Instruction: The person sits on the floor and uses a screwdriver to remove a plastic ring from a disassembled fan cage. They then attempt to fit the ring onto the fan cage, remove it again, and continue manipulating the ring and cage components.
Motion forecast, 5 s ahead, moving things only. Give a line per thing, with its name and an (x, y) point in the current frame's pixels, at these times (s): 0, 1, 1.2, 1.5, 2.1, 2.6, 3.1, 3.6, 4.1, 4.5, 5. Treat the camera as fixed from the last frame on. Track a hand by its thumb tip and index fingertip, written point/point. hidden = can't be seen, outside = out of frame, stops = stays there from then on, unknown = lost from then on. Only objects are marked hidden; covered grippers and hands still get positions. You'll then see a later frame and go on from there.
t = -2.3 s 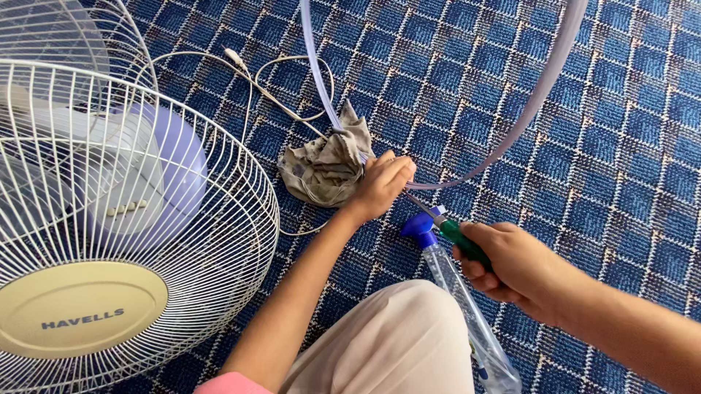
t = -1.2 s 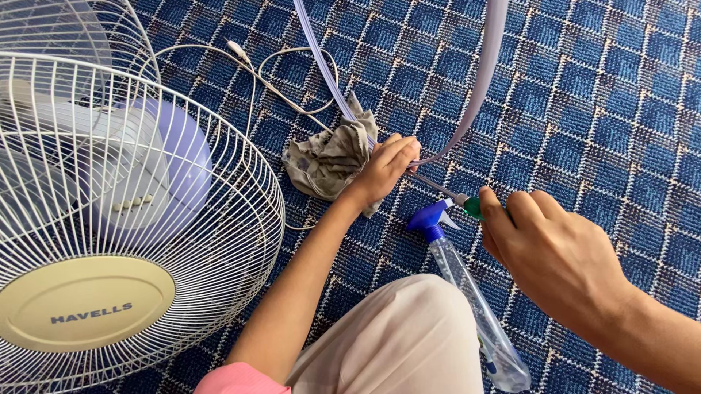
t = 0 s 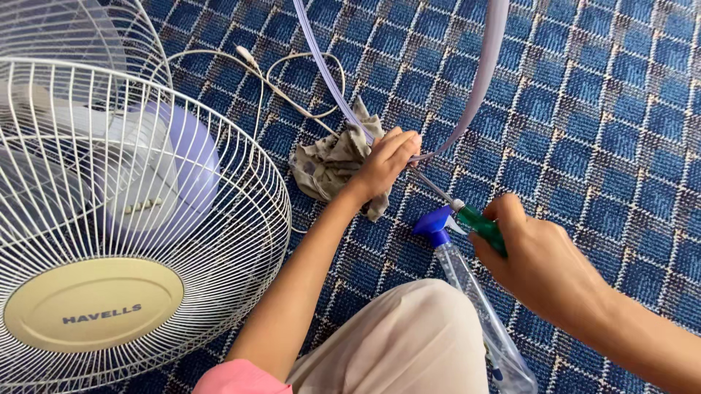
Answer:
lavender plastic ring: (403, 49) (400, 51) (371, 46) (380, 46) (395, 49) (427, 52) (471, 74) (463, 93) (469, 123) (461, 121) (449, 116)
green-handled screwdriver: (464, 212) (458, 208) (480, 203) (477, 202) (483, 193) (477, 186) (522, 192) (539, 220) (564, 250) (550, 266) (533, 290)
left hand: (415, 140)/(418, 148) (408, 140)/(410, 154) (408, 133)/(416, 140) (410, 131)/(416, 144) (418, 133)/(420, 150) (424, 135)/(425, 156) (415, 181)/(434, 166) (425, 189)/(438, 182) (428, 211)/(440, 210) (423, 208)/(426, 208) (421, 212)/(422, 207)
right hand: (476, 242)/(496, 228) (477, 190)/(460, 229) (484, 220)/(499, 222) (479, 224)/(499, 206) (489, 213)/(507, 199) (492, 216)/(498, 181) (533, 213)/(543, 184) (542, 244)/(549, 206) (566, 274)/(566, 234) (552, 287)/(562, 256) (557, 284)/(538, 306)

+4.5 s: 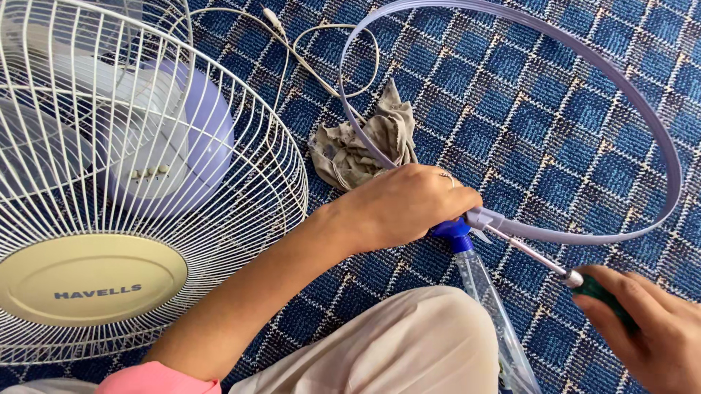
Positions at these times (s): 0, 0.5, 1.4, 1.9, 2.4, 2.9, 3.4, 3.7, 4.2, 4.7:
lavender plastic ring: (510, 119) (497, 113) (487, 119) (477, 117) (479, 114) (474, 111) (486, 114) (493, 116) (490, 117) (496, 111)
green-handled screwdriver: (575, 280) (552, 302) (553, 270) (526, 292) (549, 266) (523, 269) (535, 261) (552, 240) (519, 264) (543, 238)
left hand: (457, 207)/(460, 208) (453, 212)/(455, 206) (460, 219)/(459, 201) (453, 209)/(448, 198) (457, 200)/(459, 188) (450, 196)/(449, 186) (452, 190)/(457, 179) (454, 203)/(456, 184) (451, 196)/(454, 176) (449, 188)/(449, 170)
right hand: (576, 301)/(589, 271) (579, 299)/(555, 319) (560, 299)/(570, 261) (533, 292)/(535, 318) (545, 287)/(567, 260) (535, 285)/(529, 294) (526, 278)/(546, 257) (559, 259)/(568, 227) (523, 264)/(518, 277) (550, 259)/(551, 222)

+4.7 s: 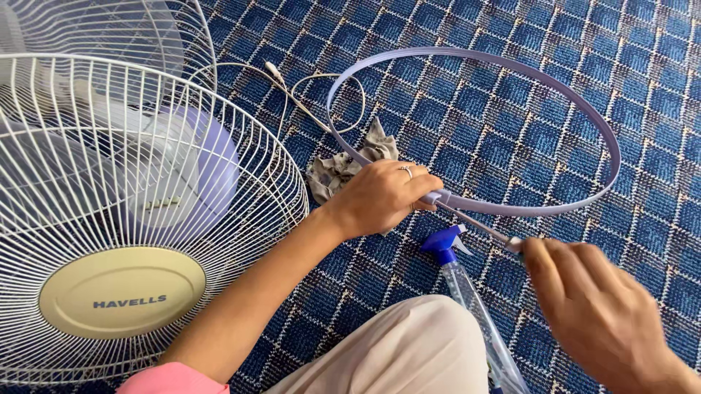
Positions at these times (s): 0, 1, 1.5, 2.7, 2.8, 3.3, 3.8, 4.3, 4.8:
lavender plastic ring: (473, 130) (474, 125) (459, 132) (465, 127) (458, 146) (450, 152) (447, 149) (447, 147) (448, 140)
green-handled screwdriver: (516, 244) (508, 275) (559, 289) (557, 302) stops
left hand: (435, 202)/(435, 186) (437, 193)/(432, 180) (423, 214)/(421, 204) (400, 259)/(418, 250) (392, 253)/(417, 241) (346, 214)/(327, 210) (369, 233)/(361, 233) (381, 233)/(376, 232) (375, 234)/(374, 232)
right hand: (533, 266)/(530, 230) (522, 260)/(493, 287) (554, 290)/(571, 300) (522, 232)/(533, 228) (524, 233)/(533, 229) (528, 233)/(525, 233) (524, 236)/(518, 234) (528, 229)/(520, 233) (532, 228)/(527, 227)

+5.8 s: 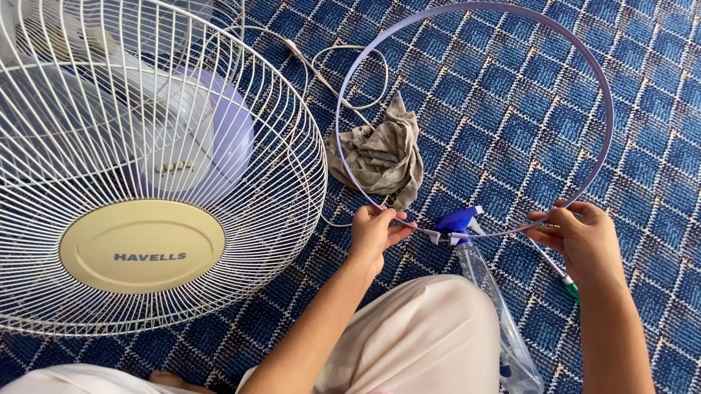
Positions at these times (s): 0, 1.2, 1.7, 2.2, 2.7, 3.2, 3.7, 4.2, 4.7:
lavender plastic ring: (473, 120) (464, 125) (464, 126) (468, 125) (458, 130) (458, 125) (459, 114) (458, 112) (459, 105)
left hand: (393, 211)/(388, 211) (411, 213)/(414, 217) (410, 213)/(413, 215) (389, 210)/(394, 214) (328, 354)/(324, 354) outside/(345, 391) (331, 386)/(329, 373) (394, 230)/(385, 256) (402, 211)/(408, 222)
right hand: (555, 211)/(554, 204) (508, 220)/(503, 223) (464, 229)/(481, 229) (464, 227)/(468, 221) (475, 223)/(474, 222) (474, 223)/(478, 221) (486, 228)/(491, 232) (466, 223)/(472, 217) (454, 223)/(477, 217)

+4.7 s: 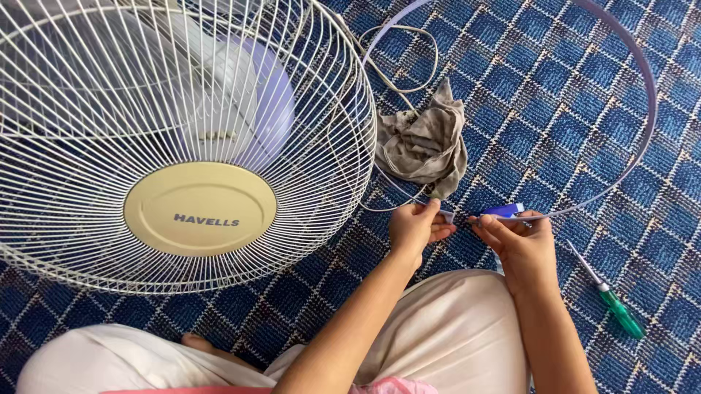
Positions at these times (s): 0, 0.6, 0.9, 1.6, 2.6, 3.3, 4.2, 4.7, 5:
lavender plastic ring: (508, 101) (521, 104) (516, 106) (564, 60) (229, 115) (229, 120) (308, 94) (220, 119) (213, 136)
left hand: (437, 202)/(442, 214) (457, 198)/(462, 211) (462, 201)/(464, 214) (486, 214)/(479, 216) (270, 302)/(273, 300) (262, 292)/(262, 288) (249, 279)/(251, 279) (267, 269)/(268, 268) (270, 266)/(276, 268)
right hand: (491, 217)/(514, 213) (494, 214)/(520, 214) (488, 215)/(515, 213) (508, 226)/(532, 217) (295, 288)/(306, 276) (286, 285)/(302, 272) (279, 264)/(294, 250) (283, 265)/(296, 253) (282, 267)/(295, 261)

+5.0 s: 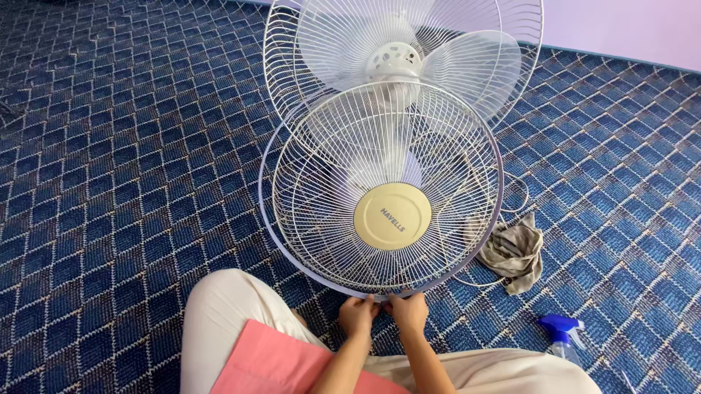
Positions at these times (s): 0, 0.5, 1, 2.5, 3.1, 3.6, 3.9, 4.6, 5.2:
lavender plastic ring: (381, 189) (394, 188) (398, 184) (397, 181) (395, 181) (399, 178) (398, 191) stops
left hand: (371, 295)/(373, 299) (372, 296)/(371, 293) (371, 295)/(371, 295) (375, 294)/(378, 293) (379, 292)/(379, 290) (373, 290)/(374, 288) (282, 250)/(291, 255) (258, 213)/(288, 215) (265, 203)/(288, 213)
right hand: (391, 296)/(399, 297) (396, 294)/(398, 294) (400, 293)/(402, 293) (398, 292)/(401, 292) (404, 291)/(411, 290) (416, 285)/(416, 289) (468, 283)/(456, 290) (507, 230)/(489, 223) (510, 226)/(494, 220)

